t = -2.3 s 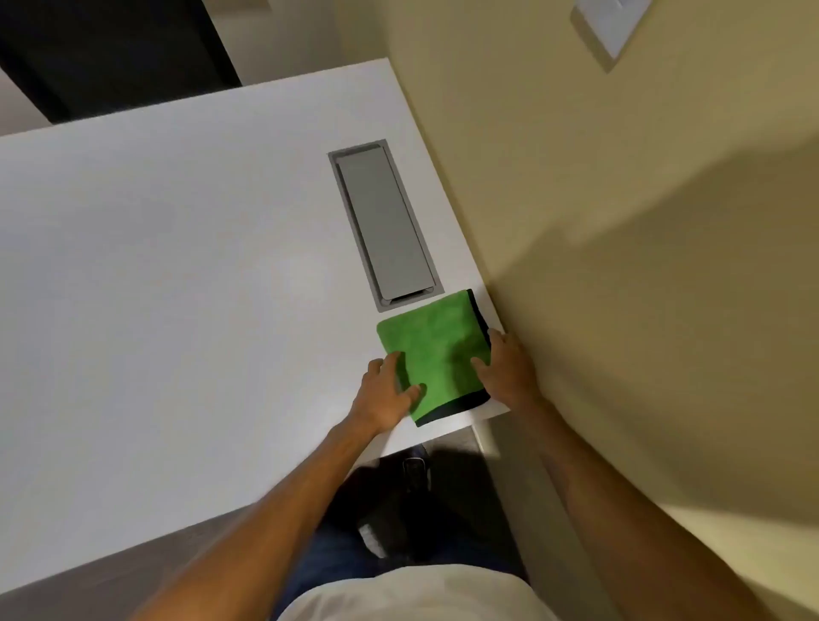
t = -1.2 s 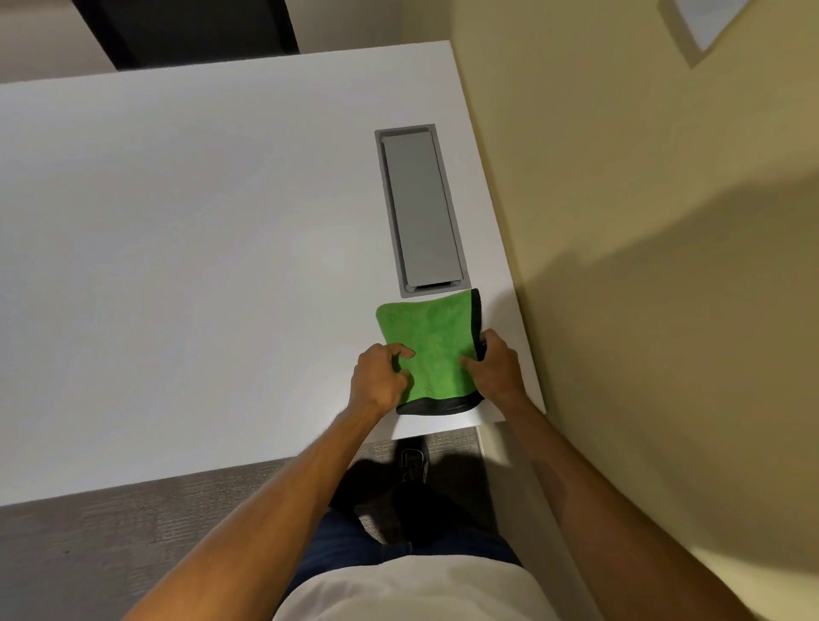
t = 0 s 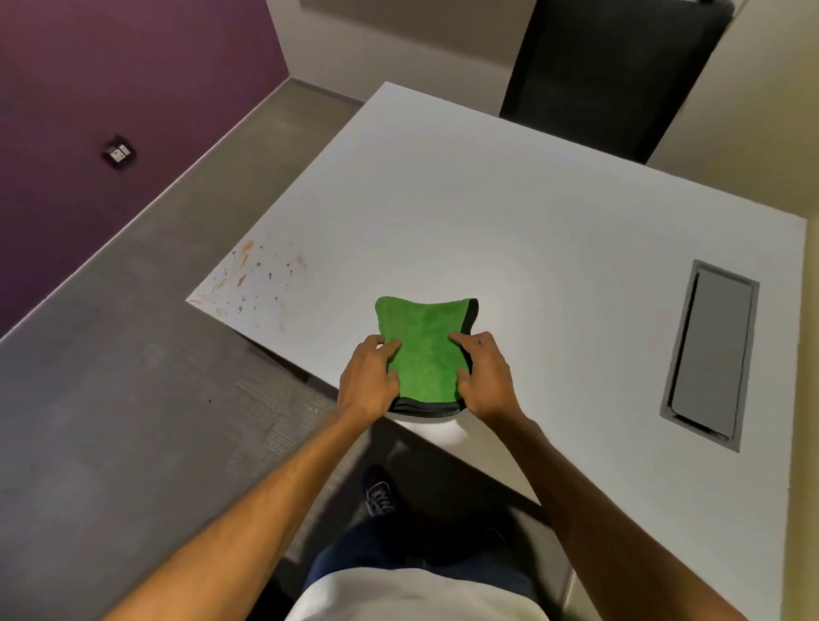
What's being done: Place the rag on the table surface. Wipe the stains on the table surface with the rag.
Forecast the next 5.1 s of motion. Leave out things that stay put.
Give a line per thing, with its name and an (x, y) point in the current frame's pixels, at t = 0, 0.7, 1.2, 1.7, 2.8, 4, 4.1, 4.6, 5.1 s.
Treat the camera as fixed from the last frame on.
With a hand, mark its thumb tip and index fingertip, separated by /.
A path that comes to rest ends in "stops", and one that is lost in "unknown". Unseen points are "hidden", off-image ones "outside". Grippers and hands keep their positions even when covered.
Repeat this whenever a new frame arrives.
green rag with black trim: (426, 355) (312, 319) (252, 301) (277, 302) (291, 310) (295, 270) (295, 261) (291, 275) (296, 260)
left hand: (391, 371)/(394, 338) (286, 353)/(278, 322) (233, 331)/(219, 305) (245, 320)/(257, 294) (309, 340)/(316, 299) (316, 270)/(320, 253) (315, 261)/(318, 244) (308, 281)/(316, 267) (317, 263)/(322, 248)
right hand: (469, 373)/(455, 336) (363, 329)/(339, 301) (294, 302)/(273, 279) (296, 330)/(302, 301) (359, 325)/(376, 304) stops

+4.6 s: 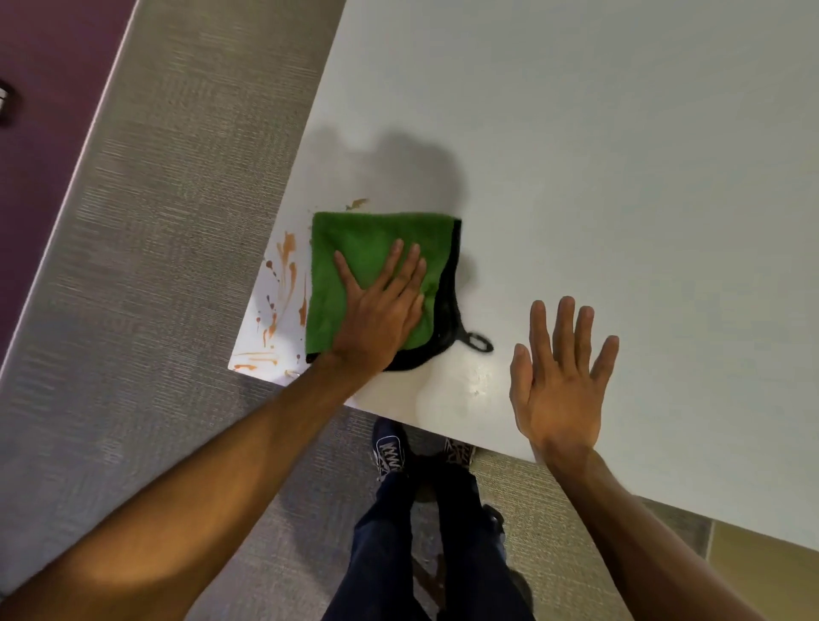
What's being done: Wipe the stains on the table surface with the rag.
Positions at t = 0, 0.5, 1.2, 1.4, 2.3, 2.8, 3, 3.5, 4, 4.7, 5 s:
green rag with black trim: (384, 289) (385, 260) (390, 240) (389, 244) (374, 314) (331, 189) (362, 186) (352, 286) (338, 194) (378, 196) (405, 215)
left hand: (419, 295)/(418, 261) (426, 259)/(421, 225) (438, 271)/(412, 215) (414, 249)/(406, 236) (385, 342)/(380, 322) (329, 201)/(325, 184) (376, 184)/(359, 154) (361, 295)/(356, 260) (341, 194)/(337, 159) (374, 196)/(376, 162) (402, 208)/(418, 189)
right hand: (529, 352)/(554, 310) (531, 353)/(553, 311) (531, 352)/(552, 309) (530, 352)/(552, 309) (529, 352)/(551, 309) (530, 355)/(552, 311) (529, 354)/(552, 309) (531, 354)/(551, 311) (530, 355)/(551, 312) (513, 306)/(533, 262) (512, 304)/(533, 261)

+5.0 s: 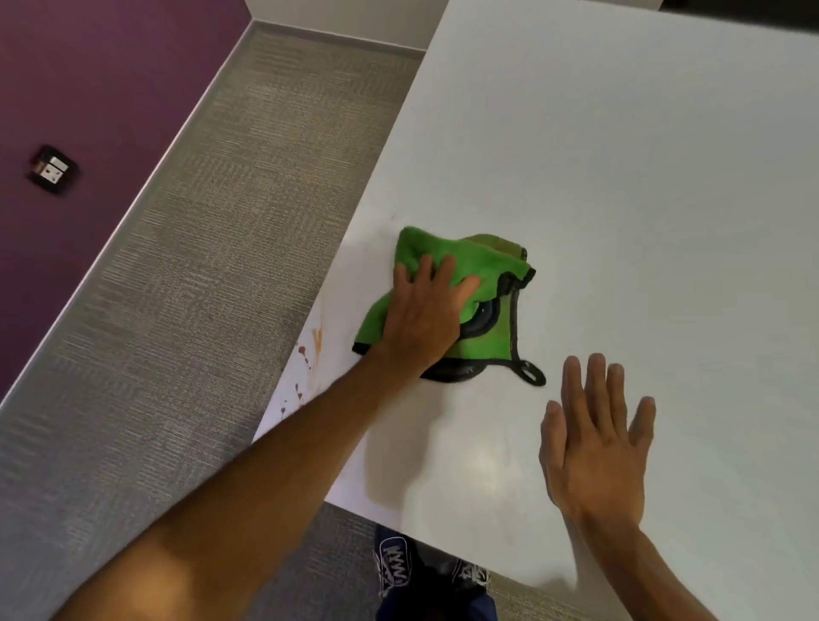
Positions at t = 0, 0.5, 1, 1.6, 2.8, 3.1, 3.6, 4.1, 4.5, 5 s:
green rag with black trim: (445, 307) (345, 289) (420, 373) (374, 427) (383, 371) (415, 428) (381, 354) (407, 439) (389, 328) (416, 453)
left hand: (442, 300)/(460, 283) (344, 290)/(337, 261) (428, 373)/(435, 346) (380, 446)/(371, 407) (390, 367)/(381, 337) (425, 431)/(417, 401) (380, 357)/(380, 326) (410, 436)/(406, 406) (370, 335)/(383, 312) (417, 448)/(413, 420)

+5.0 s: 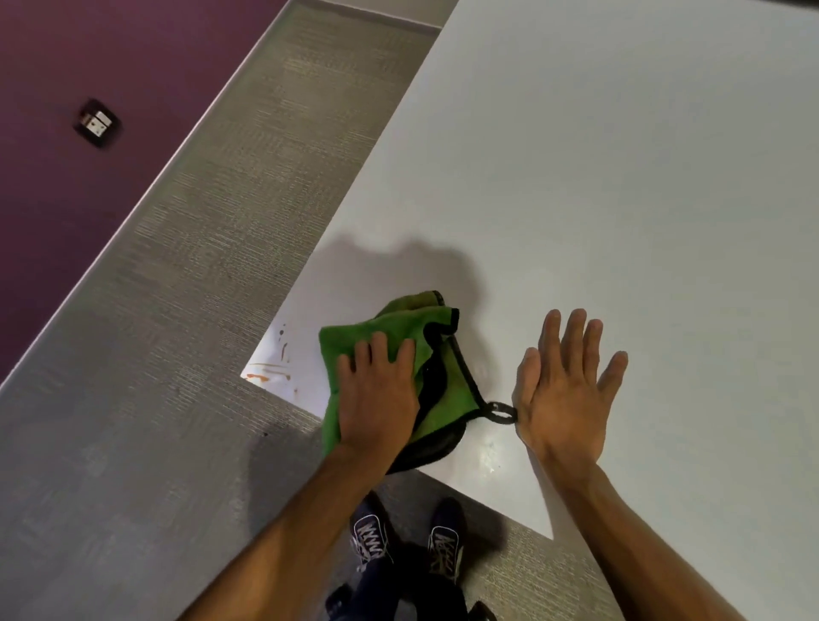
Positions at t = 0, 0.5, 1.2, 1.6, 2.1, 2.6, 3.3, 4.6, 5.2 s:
green rag with black trim: (398, 382) (393, 268) (391, 361) (408, 221) (414, 281) (405, 204) (346, 308) (293, 346) (474, 450)
left hand: (400, 378)/(398, 351) (377, 263)/(390, 253) (393, 358)/(393, 328) (405, 205)/(406, 199) (416, 277)/(415, 255) (413, 175)/(404, 181) (348, 298)/(341, 279) (293, 333)/(282, 313) (472, 454)/(481, 433)
right hand: (540, 356)/(565, 318) (539, 358)/(561, 318) (514, 336)/(532, 297) (511, 333)/(531, 297) (510, 333)/(529, 300) (510, 335)/(528, 299) (513, 343)/(527, 297) (516, 341)/(531, 301) (560, 349)/(548, 320)

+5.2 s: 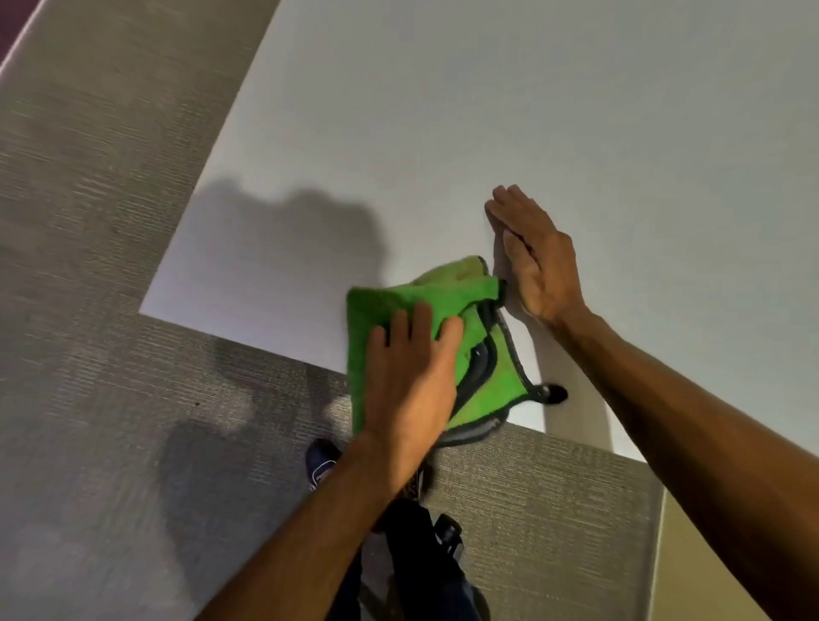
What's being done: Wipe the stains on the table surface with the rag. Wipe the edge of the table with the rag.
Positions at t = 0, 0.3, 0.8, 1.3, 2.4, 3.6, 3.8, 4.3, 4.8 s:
green rag with black trim: (434, 352) (313, 259) (366, 251) (365, 315) (366, 299) (294, 485) (316, 445) (309, 365) (244, 336)
left hand: (432, 357)/(440, 334) (321, 252)/(303, 224) (367, 235)/(368, 209) (377, 330)/(372, 290) (373, 299)/(371, 283) (234, 495)/(244, 468) (262, 445)/(274, 427) (262, 373)/(263, 359) (193, 352)/(205, 350)
right hand: (512, 236)/(496, 209) (509, 237)/(493, 212) (504, 229)/(491, 205) (495, 231)/(490, 201) (482, 230)/(490, 203) (253, 243)/(252, 234) (256, 241)/(251, 231) (215, 247)/(195, 230) (214, 250)/(194, 230)

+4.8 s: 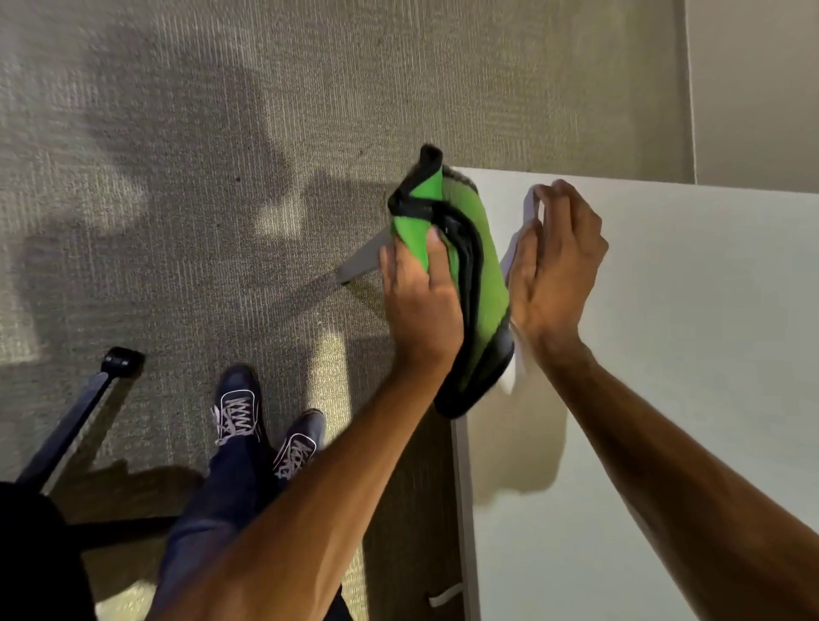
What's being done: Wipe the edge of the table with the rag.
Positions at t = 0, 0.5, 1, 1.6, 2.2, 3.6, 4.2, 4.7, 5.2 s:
green rag with black trim: (454, 277) (454, 215) (457, 279) (468, 237) (477, 409) (464, 230) (411, 175) (425, 131) (487, 153)
left hand: (432, 238)/(412, 233) (447, 175)/(428, 175) (448, 266)/(421, 235) (449, 198)/(436, 175) (466, 392)/(445, 361) (452, 186)/(441, 165) (410, 117)/(419, 116) (444, 86)/(456, 90) (523, 128)/(529, 137)
right hand: (539, 223)/(543, 192) (538, 226)/(543, 193) (542, 223)/(544, 192) (522, 214)/(547, 181) (518, 214)/(550, 173) (535, 211)/(553, 175) (524, 214)/(555, 177) (529, 210)/(553, 173) (529, 215)/(558, 182)

